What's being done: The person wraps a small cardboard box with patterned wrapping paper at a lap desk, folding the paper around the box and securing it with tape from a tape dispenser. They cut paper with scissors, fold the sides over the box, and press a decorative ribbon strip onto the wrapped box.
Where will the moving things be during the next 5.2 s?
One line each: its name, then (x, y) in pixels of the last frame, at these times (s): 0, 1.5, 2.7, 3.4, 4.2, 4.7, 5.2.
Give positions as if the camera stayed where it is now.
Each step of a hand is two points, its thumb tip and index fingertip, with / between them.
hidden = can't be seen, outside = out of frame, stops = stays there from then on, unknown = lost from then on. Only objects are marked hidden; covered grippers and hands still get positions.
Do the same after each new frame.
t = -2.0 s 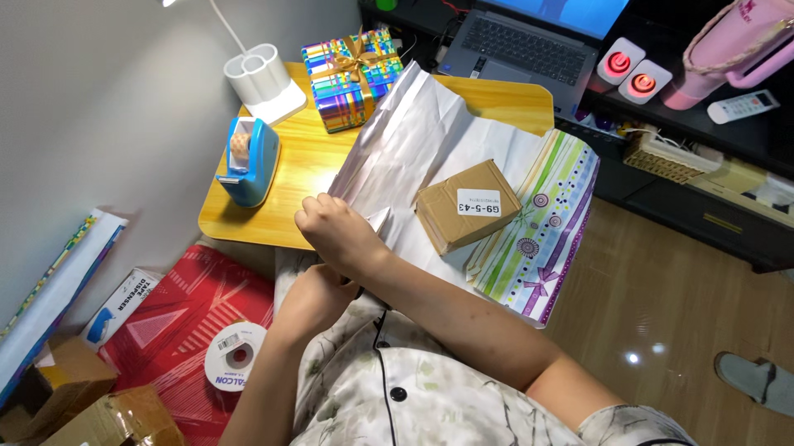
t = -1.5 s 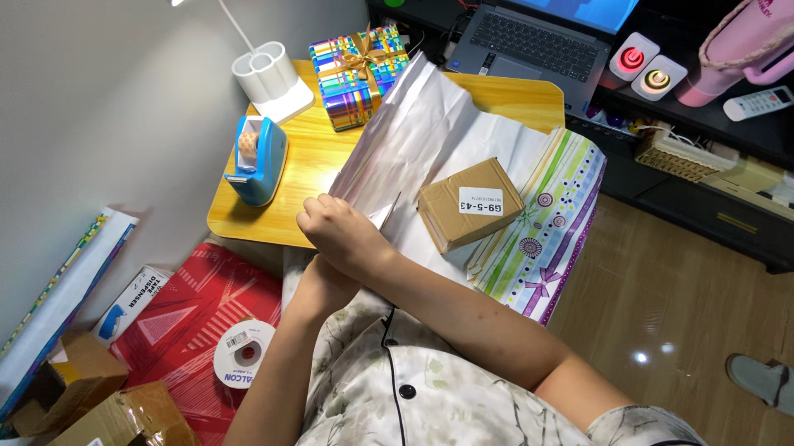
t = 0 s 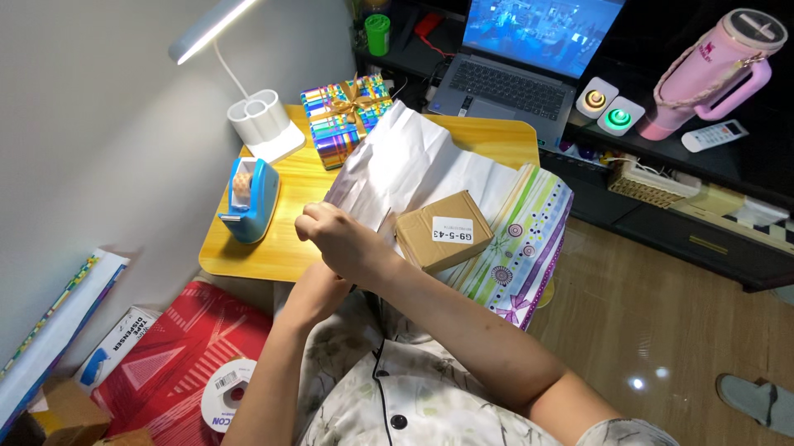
large patterned wrapping paper sheet with white back: (447, 198) (451, 203) (443, 236) (464, 233) (463, 233) (466, 227) (443, 220)
black-handled scissors: (376, 235) (374, 245) (374, 242) (381, 228) (383, 222) (389, 213) (378, 222)
left hand: (353, 273)/(357, 265) (354, 272)/(353, 247) (374, 259)/(363, 274) (377, 248)/(368, 261) (381, 243)/(377, 258) (382, 230)/(383, 238) (378, 243)/(374, 255)
right hand: (320, 243)/(307, 239) (305, 259)/(301, 258) (417, 191)/(426, 174) (415, 205)/(406, 197) (414, 208)/(404, 196) (408, 206)/(407, 193) (406, 161)/(392, 133)

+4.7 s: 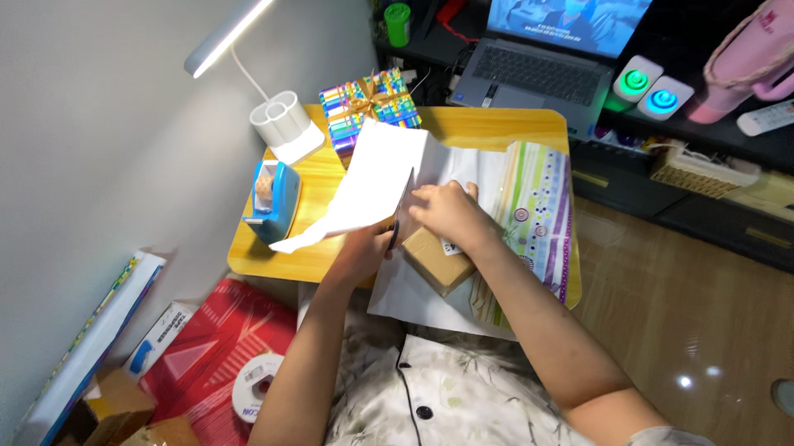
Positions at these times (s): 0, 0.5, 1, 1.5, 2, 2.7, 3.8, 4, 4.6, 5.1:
small brown cardboard box with white label: (444, 250) (444, 250) (444, 250) (444, 250) (444, 250) (444, 250) (444, 250) (444, 250) (444, 250) (422, 270)
large patterned wrapping paper sheet with white back: (478, 229) (454, 223) (455, 226) (454, 228) (457, 233) (462, 239) (451, 246) stops
black-handled scissors: (399, 217) (387, 228) (388, 229) (388, 226) (390, 219) (395, 211) (137, 303) (51, 352) (195, 318) (304, 262)
pink and purple striped wrapping paper offcut: hidden hidden hidden hidden hidden hidden (177, 271) (165, 367) (154, 404) (154, 404)
left hand: (392, 234)/(394, 242) (389, 247)/(385, 260) (390, 246)/(382, 264) (394, 240)/(392, 255) (394, 236)/(383, 256) (400, 226)/(391, 244) (182, 286)/(152, 291) (135, 338)/(93, 341) (226, 327)/(203, 332) (309, 273)/(290, 276)
right hand: (418, 209)/(418, 196) (416, 164)/(401, 137) (421, 167)/(395, 144) (420, 172)/(390, 146) (421, 175)/(389, 151) (418, 185)/(383, 160) (295, 255)/(264, 221) (350, 277)/(338, 251) (351, 302)/(343, 272) (439, 308)/(477, 216)

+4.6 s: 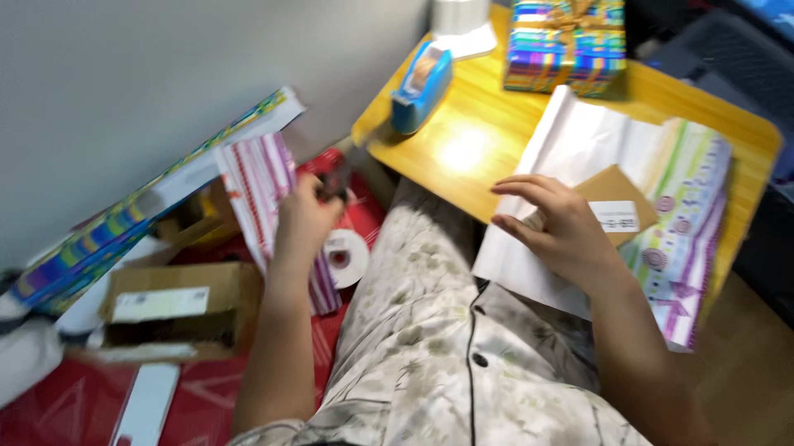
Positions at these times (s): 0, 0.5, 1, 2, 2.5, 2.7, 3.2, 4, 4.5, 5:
small brown cardboard box with white label: (608, 213) (588, 224) (588, 214) (578, 188) (597, 183) (600, 184) (580, 194) (574, 195) (571, 189) (573, 196)
large patterned wrapping paper sheet with white back: (608, 211) (608, 211) (608, 211) (593, 224) (584, 225) (582, 225) (574, 230) (627, 252) (614, 256) (613, 256)
black-handled scissors: (344, 167) (459, 161) (479, 142) stops
left hand: (351, 190)/(329, 186) (435, 177)/(415, 172) (499, 193)/(480, 196) (531, 182)/(547, 164) (523, 172)/(540, 156) (517, 170)/(536, 152) (539, 183)/(556, 159) (552, 198)/(542, 157) (543, 190)/(537, 166) (539, 182)/(539, 159)
right hand: (493, 221)/(496, 188) (562, 271)/(662, 197) (568, 268)/(642, 185) (581, 246)/(587, 158) (599, 241)/(610, 155) (602, 243)/(613, 159) (574, 255)/(591, 167) (751, 352)/(784, 325) (555, 254)/(619, 153) (563, 257)/(622, 160)

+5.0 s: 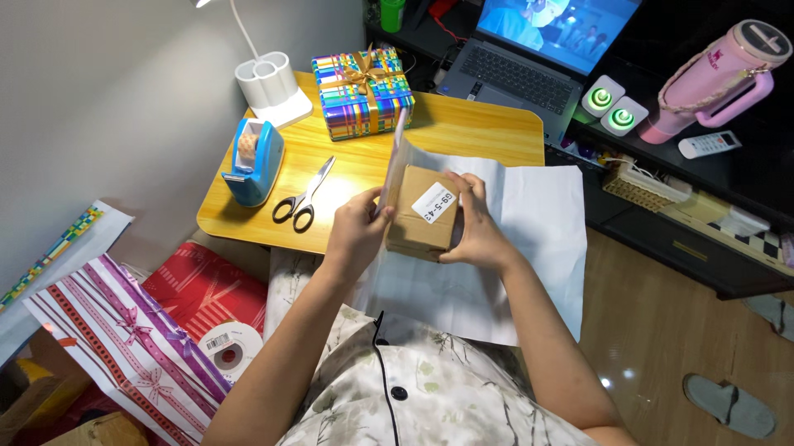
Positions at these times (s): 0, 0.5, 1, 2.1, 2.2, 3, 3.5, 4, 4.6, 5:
small brown cardboard box with white label: (424, 211) (426, 210) (428, 210) (431, 205) (433, 206) (421, 206) (416, 219) (416, 204) stops
large patterned wrapping paper sheet with white back: (474, 248) (473, 240) (476, 242) (481, 237) (482, 239) (478, 233) (470, 234) (462, 220) stops
left hand: (392, 208)/(386, 189) (398, 222)/(410, 216) (405, 243)/(411, 216) (383, 326)/(364, 333) (378, 301)/(357, 312) (384, 195)/(371, 204) (361, 184)/(355, 196) (355, 184)/(346, 188) (333, 218)/(317, 201) (371, 271)/(383, 261)
right hand: (438, 263)/(446, 171) (430, 262)/(444, 174) (421, 263)/(406, 199) (420, 255)/(410, 196) (419, 255)/(411, 197) (431, 269)/(455, 171) (432, 280)/(438, 180) (419, 258)/(436, 178) stops

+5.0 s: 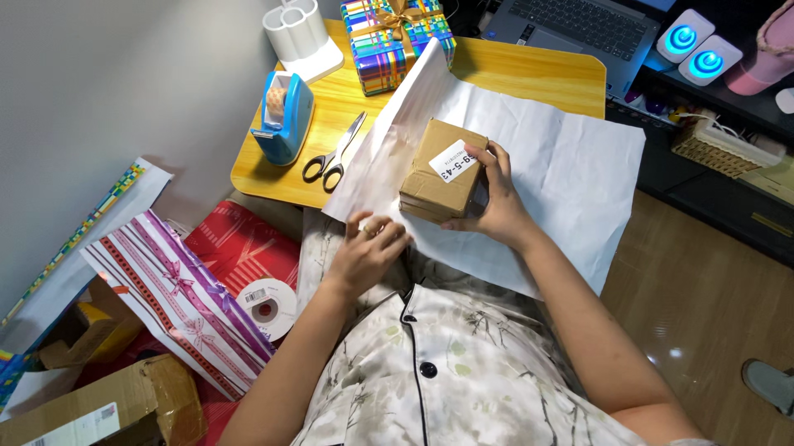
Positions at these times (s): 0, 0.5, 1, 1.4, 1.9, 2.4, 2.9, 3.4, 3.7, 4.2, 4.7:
large patterned wrapping paper sheet with white back: (494, 186) (488, 175) (482, 176) (482, 173) (484, 173) (483, 174) (483, 174) (481, 174) (485, 175) (483, 172) (484, 169)
left hand: (397, 245)/(409, 235) (411, 206)/(406, 205) (400, 210)/(402, 195) (398, 215)/(399, 210) (402, 220)/(403, 215) (402, 215)/(402, 212) (405, 218)/(404, 214) (408, 223)/(406, 219) (407, 237)/(396, 234) (404, 226)/(403, 221) (404, 262)/(411, 229)
right hand: (443, 231)/(468, 145) (449, 229)/(458, 146) (437, 228)/(438, 160) (431, 234)/(440, 172) (433, 225)/(432, 171) (428, 238)/(426, 174) (428, 219)/(428, 171) (438, 224)/(468, 130) (450, 238)/(479, 135) (455, 231)/(455, 156) (442, 225)/(427, 186)

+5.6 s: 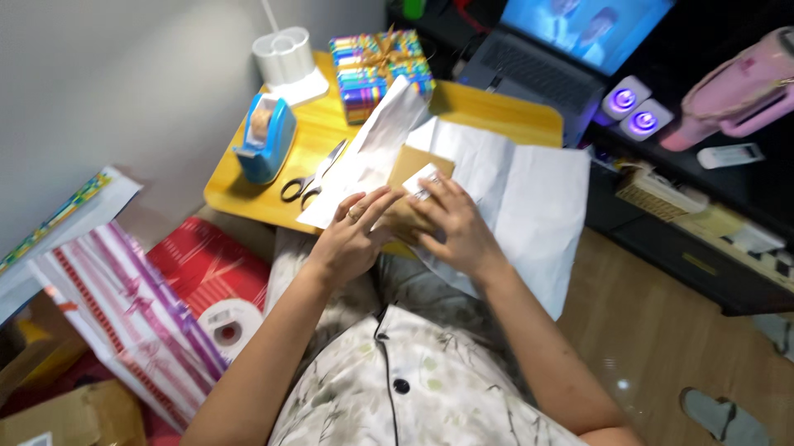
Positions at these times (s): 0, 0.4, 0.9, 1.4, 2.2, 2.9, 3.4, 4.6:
small brown cardboard box with white label: (417, 188) (415, 181) (415, 179) (415, 189) (423, 188) (426, 198) stops
large patterned wrapping paper sheet with white back: (462, 192) (463, 193) (461, 187) (459, 193) (479, 209) (483, 209) (485, 208) (477, 202)
left hand: (385, 230)/(392, 222) (388, 217)/(396, 203) (391, 215)/(396, 209) (318, 167)/(311, 183) (397, 191)/(399, 163) (408, 209)/(402, 177) (390, 216)/(388, 217) (406, 193)/(396, 185)
right hand: (415, 233)/(410, 193) (423, 238)/(412, 203) (430, 231)/(418, 203) (412, 241)/(415, 205) (411, 232)/(405, 196) (407, 151)/(426, 150) (418, 151)/(424, 155) (413, 172)/(443, 152)

